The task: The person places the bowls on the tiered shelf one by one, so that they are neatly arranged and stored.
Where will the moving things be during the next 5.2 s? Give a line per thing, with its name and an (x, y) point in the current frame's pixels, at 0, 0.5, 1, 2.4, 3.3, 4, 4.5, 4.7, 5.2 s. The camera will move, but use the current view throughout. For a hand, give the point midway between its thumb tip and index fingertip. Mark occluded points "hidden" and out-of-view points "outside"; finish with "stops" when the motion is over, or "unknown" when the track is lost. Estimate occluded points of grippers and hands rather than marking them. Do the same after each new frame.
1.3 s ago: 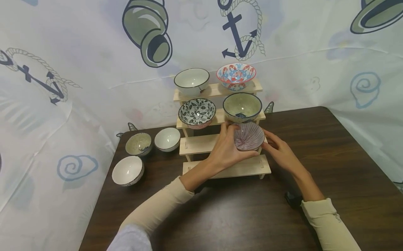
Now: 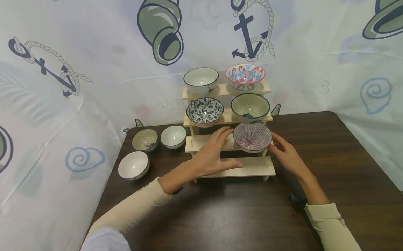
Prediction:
left hand: (232, 146) (223, 148) (217, 150) (185, 144) (172, 134) (172, 130) (173, 134) (174, 136) (176, 138)

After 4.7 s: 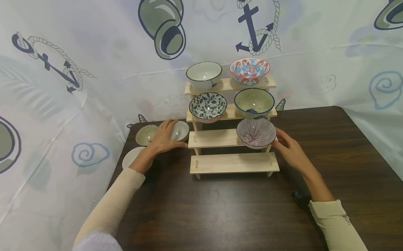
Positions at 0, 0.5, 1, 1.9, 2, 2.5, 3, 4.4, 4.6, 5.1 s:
pale green-white bowl with dark rim: (178, 132) (178, 132) (178, 132) (180, 133) (180, 132) (177, 131) (170, 130) (155, 129) stops
left hand: (177, 132) (179, 134) (176, 132) (176, 133) (175, 132) (173, 132) (166, 130) (153, 129) (151, 129) (149, 129)

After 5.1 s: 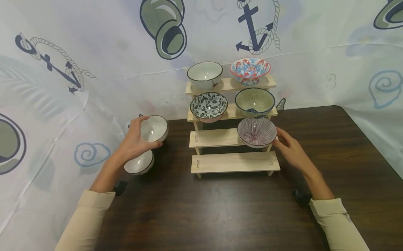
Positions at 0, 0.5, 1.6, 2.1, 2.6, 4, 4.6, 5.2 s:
pale green-white bowl with dark rim: (154, 130) (152, 131) (159, 138) (164, 138) (171, 140) (192, 144) (199, 143) (204, 142)
left hand: (150, 129) (149, 132) (156, 138) (161, 140) (169, 142) (189, 147) (196, 146) (199, 145)

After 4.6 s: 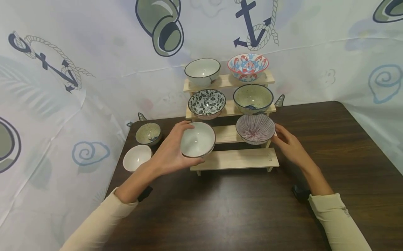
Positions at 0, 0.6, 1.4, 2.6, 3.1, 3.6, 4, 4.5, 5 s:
pale green-white bowl with dark rim: (197, 140) (202, 140) (207, 138) (210, 132) stops
left hand: (194, 143) (198, 143) (204, 141) (205, 135) (206, 134) (202, 134) (193, 134) (185, 134) (176, 137)

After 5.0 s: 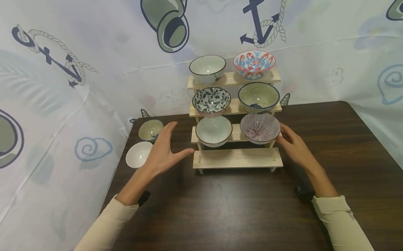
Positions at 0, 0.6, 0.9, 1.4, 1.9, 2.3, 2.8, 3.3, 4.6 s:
left hand: (180, 135) (175, 137) (173, 138) (170, 139) (168, 140) (165, 141) (162, 142) (157, 143) (148, 146)

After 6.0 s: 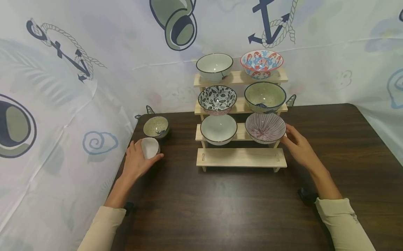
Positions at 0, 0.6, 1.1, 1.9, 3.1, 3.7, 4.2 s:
white bowl with patterned exterior: (147, 149) (148, 148) (144, 145) (137, 134) (148, 134) (153, 138) (159, 143)
left hand: (146, 147) (145, 148) (142, 144) (136, 133) (145, 132) (150, 137) (157, 142)

